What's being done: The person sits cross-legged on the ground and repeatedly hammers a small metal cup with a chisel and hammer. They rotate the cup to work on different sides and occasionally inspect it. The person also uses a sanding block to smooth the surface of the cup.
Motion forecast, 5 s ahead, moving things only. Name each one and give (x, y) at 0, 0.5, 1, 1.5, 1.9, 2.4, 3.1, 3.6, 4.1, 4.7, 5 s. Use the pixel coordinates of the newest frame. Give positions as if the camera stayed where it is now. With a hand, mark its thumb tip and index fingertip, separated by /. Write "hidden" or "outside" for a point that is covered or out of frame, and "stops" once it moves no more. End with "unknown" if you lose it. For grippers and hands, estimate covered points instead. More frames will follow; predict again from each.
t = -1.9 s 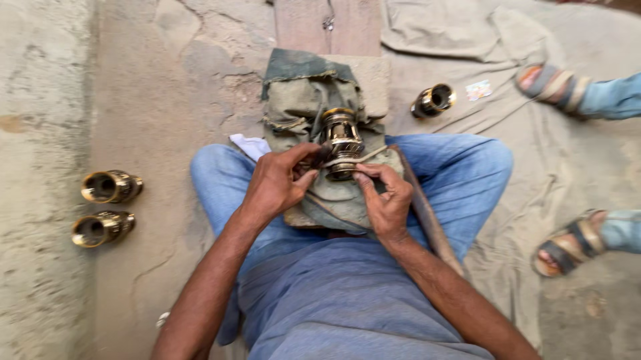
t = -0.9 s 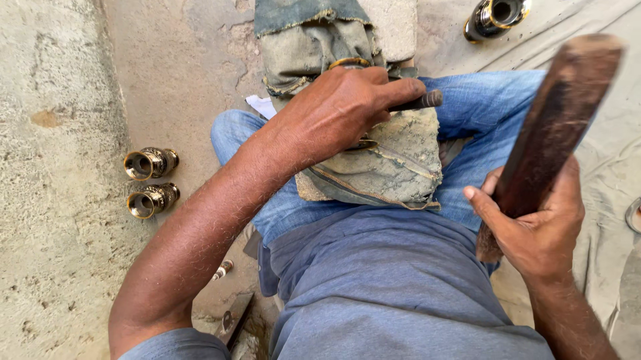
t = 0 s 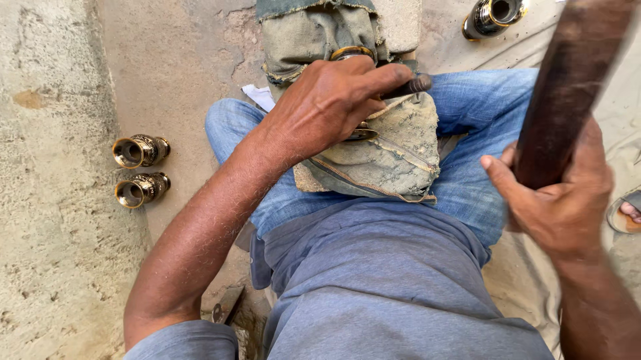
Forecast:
dark wooden mallet stick: (561, 100) (492, 123) (507, 97) (449, 84) (419, 66) (410, 48) (321, 67) (343, 77) (489, 177) (450, 188) (450, 188)
small metal chisel: (406, 87) (396, 89) (390, 87) (375, 82) (369, 82) (349, 80) (336, 88) (289, 77) (256, 70) hidden hidden
engraved black and brass cup: (356, 90) (356, 89) (357, 89) (355, 89) (355, 88) (352, 86) (359, 95) (353, 108) (351, 83) stops
cloth-covered stone block: (346, 85) (346, 85) (346, 85) (346, 85) (346, 85) (346, 85) (346, 85) (346, 85) (346, 85) (339, 73) (358, 75)
left hand: (386, 105)/(406, 74) (378, 103)/(397, 72) (373, 103)/(385, 73) (364, 104)/(369, 70) (357, 103)/(360, 71) (350, 100)/(347, 75) (341, 102)/(332, 80) (337, 101)/(322, 79) (252, 70)/(259, 56) (270, 76)/(272, 65) (307, 114)/(304, 107)
right hand: (487, 164)/(526, 105) (482, 158)/(522, 91) (472, 143)/(488, 73) (456, 132)/(479, 43) (445, 118)/(453, 20) (444, 111)/(427, 17) (385, 105)/(358, 13) (417, 110)/(381, 20) (493, 213)/(508, 159) (346, 23)/(345, 19) (342, 49)/(328, 60)

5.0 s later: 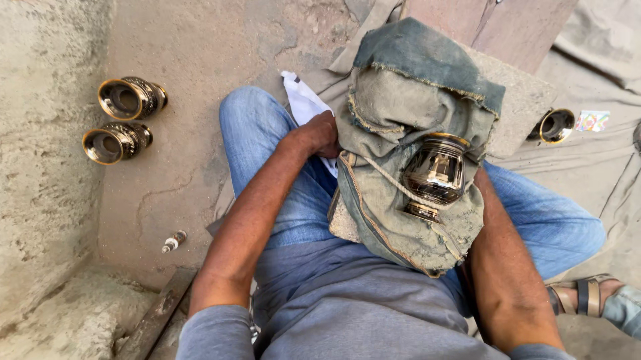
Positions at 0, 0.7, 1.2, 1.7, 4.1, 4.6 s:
dark wooden mallet stick: (469, 295) (469, 295) (469, 295) (485, 302) outside outside
small metal chisel: hidden hidden (386, 217) (416, 195) (436, 229) (490, 201)
engraved black and brass cup: (435, 175) (435, 175) (436, 188) (449, 206) (459, 215) (450, 199)
cloth-covered stone block: (421, 145) (413, 159) stops
left hand: (353, 153)/(350, 141) (300, 184)/(307, 183) (378, 203)/(401, 197) (412, 216)/(433, 200) (429, 256)/(444, 232) (465, 215)/(502, 190)
right hand: (422, 120)/(401, 120) (515, 187)/(529, 172) (434, 236)/(440, 231) (466, 289)/(488, 274) outside outside

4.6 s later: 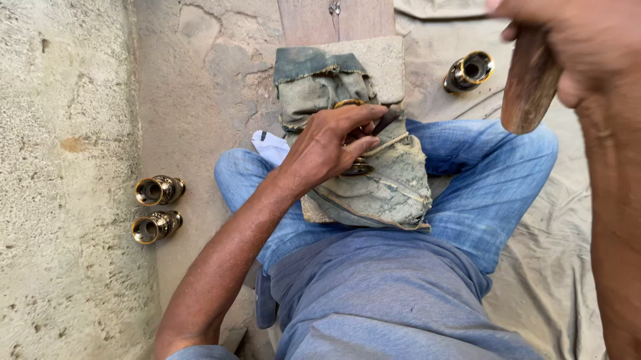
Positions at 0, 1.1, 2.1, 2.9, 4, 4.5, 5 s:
dark wooden mallet stick: (531, 70) (497, 157) (455, 198) (440, 194) (449, 196) (432, 180) (428, 183)
small metal chisel: (383, 121) (396, 127) hidden outside outside outside outside
left hand: (375, 143)/(384, 108) (376, 146)/(392, 118) unknown
right hand: (506, 2)/(517, 1) (471, 197)/(489, 174) (421, 181)/(449, 124) (413, 184)/(467, 132) (419, 175)/(470, 129) (409, 175)/(436, 138) (407, 176)/(440, 131)

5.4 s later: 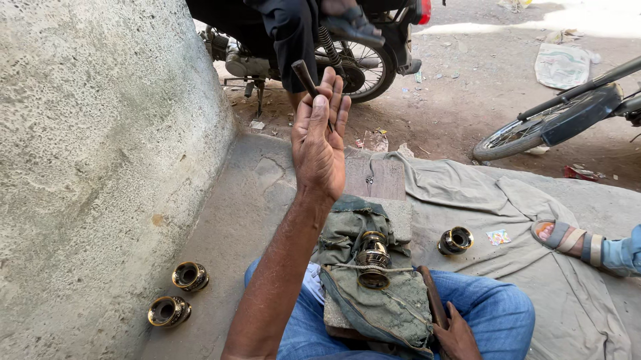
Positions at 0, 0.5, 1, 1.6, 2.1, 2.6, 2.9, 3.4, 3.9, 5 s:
dark wooden mallet stick: (439, 312) (438, 310) (441, 228) (449, 263) (492, 294) (494, 303) (477, 300) (481, 288) (465, 288) (458, 258)
small metal chisel: (311, 90) (321, 60) (359, 221) (347, 220) (396, 244) (409, 262) (410, 262) (406, 262) (401, 262) (393, 255)
left hand: (322, 103)/(329, 91) (336, 84)/(348, 78) (366, 227)/(366, 217) (358, 228)/(357, 220) (393, 262)/(396, 235) (397, 272)/(410, 254) (397, 273)/(412, 253) (396, 272)/(407, 254) (393, 270)/(406, 253) (389, 268)/(395, 246)
right hand: (418, 313)/(445, 281) (418, 309)/(436, 279) (427, 242)/(431, 214) (435, 262)/(432, 246) (479, 327)/(480, 286) (469, 342)/(481, 320) (484, 325)/(491, 312) (486, 310)/(489, 289) (481, 300)/(482, 283) (476, 278)/(474, 259)

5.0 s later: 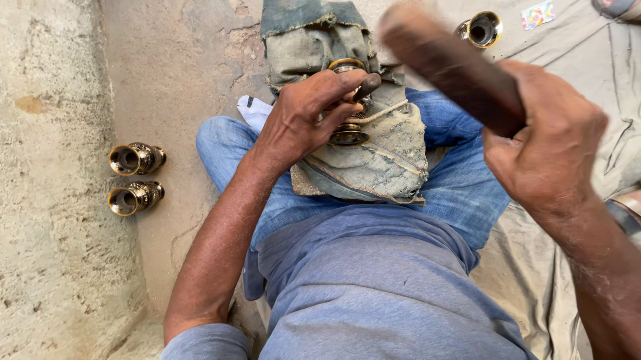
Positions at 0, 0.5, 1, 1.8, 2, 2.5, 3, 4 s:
dark wooden mallet stick: (471, 80) (462, 61) (433, 46) (458, 159) (458, 159) hidden hidden hidden
small metal chisel: (363, 89) (356, 86) (347, 90) (303, 136) (304, 130) (303, 141) (310, 135) (301, 117)
left hand: (359, 110)/(365, 74) (354, 108)/(354, 74) (348, 108)/(347, 76) (328, 144)/(313, 120) (328, 143)/(318, 124) (325, 151)/(320, 138) (326, 149)/(323, 133) (320, 134)/(309, 105)
right hand: (495, 108)/(500, 76) (474, 94)/(481, 57) (463, 94)/(453, 53) (466, 141)/(490, 81) outside outside outside (406, 139)/(398, 83)

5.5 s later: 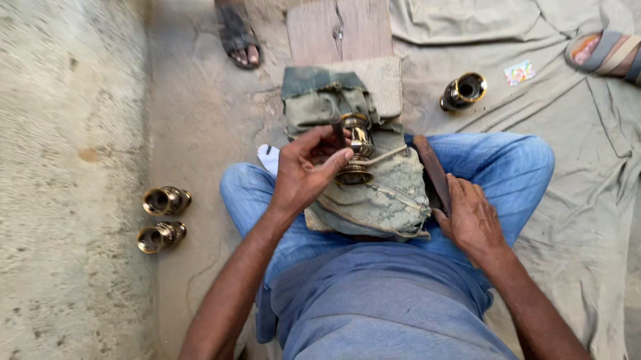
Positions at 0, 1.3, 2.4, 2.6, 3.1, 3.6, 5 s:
dark wooden mallet stick: (437, 185) (498, 159) (488, 143) (548, 106) (451, 189) stops
small metal chisel: (340, 137) (395, 143) (380, 139) (375, 142) (394, 168) (411, 174) (407, 179)
engraved black and brass cup: (354, 147) (358, 145) (357, 146) (356, 146) (353, 133) stops
left hand: (348, 154)/(345, 133) (377, 158)/(394, 131) (371, 154)/(381, 129) (369, 155)/(376, 130) (401, 181)/(403, 160) (403, 192)/(414, 165) (397, 200)/(407, 175)
right hand: (436, 209)/(446, 172) (478, 192)/(488, 176) (481, 167)/(488, 150) (488, 168)/(494, 153) (465, 183)/(489, 122) outside (521, 12)/(416, 14)

